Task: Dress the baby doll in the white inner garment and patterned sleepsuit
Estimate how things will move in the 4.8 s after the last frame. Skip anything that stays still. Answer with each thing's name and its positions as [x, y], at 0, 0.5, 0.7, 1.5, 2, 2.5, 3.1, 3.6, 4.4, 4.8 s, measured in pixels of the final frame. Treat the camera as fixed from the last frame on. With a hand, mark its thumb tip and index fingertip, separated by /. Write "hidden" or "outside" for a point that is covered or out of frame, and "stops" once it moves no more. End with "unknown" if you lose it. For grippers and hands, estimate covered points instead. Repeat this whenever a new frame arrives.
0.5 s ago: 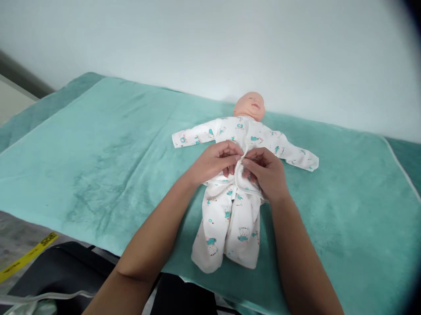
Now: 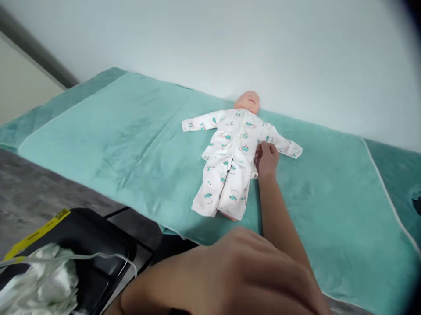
left hand: outside/[312, 297] [225, 266]/[233, 254] [194, 171]/[195, 159] [199, 164]/[199, 167] [211, 156]/[211, 149] [215, 162]/[217, 162] [207, 175]/[203, 184] [210, 217]/[212, 201] [230, 226]/[232, 220] [222, 234]/[223, 232]
right hand: [263, 143]/[261, 149] [255, 175]/[254, 173] [249, 182]/[250, 172] [255, 180]/[259, 190] [251, 173]/[246, 164] [243, 171]/[238, 164] [239, 204]/[242, 199] [236, 227]/[242, 228] [260, 229]/[262, 226] [264, 225]/[265, 224]

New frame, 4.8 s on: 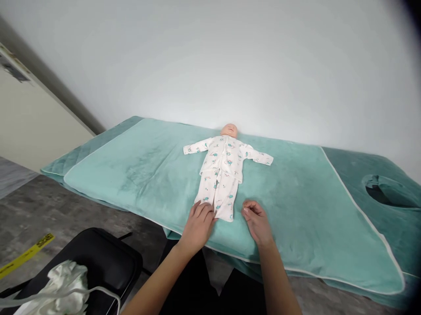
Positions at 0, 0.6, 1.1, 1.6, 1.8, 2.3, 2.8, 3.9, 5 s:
left hand: [215, 219]/[216, 218] [224, 182]/[225, 179] [188, 150]/[184, 150] [184, 146]/[184, 145] [183, 145]/[183, 143] [186, 144]/[187, 144] [185, 156]/[186, 147] [185, 157]/[185, 151] [188, 159]/[190, 151]

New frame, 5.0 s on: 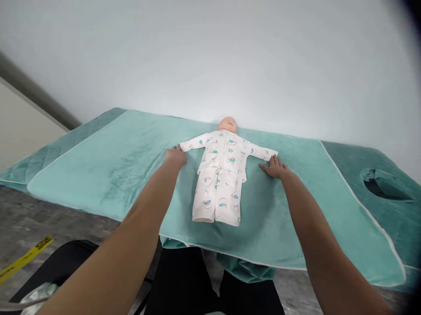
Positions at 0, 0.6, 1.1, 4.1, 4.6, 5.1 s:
left hand: [183, 158]/[184, 149] [190, 158]/[183, 147] [198, 164]/[196, 153] unknown
right hand: [260, 164]/[272, 157] [256, 168]/[271, 156] [250, 175]/[252, 168] [203, 241]/[212, 183] unknown

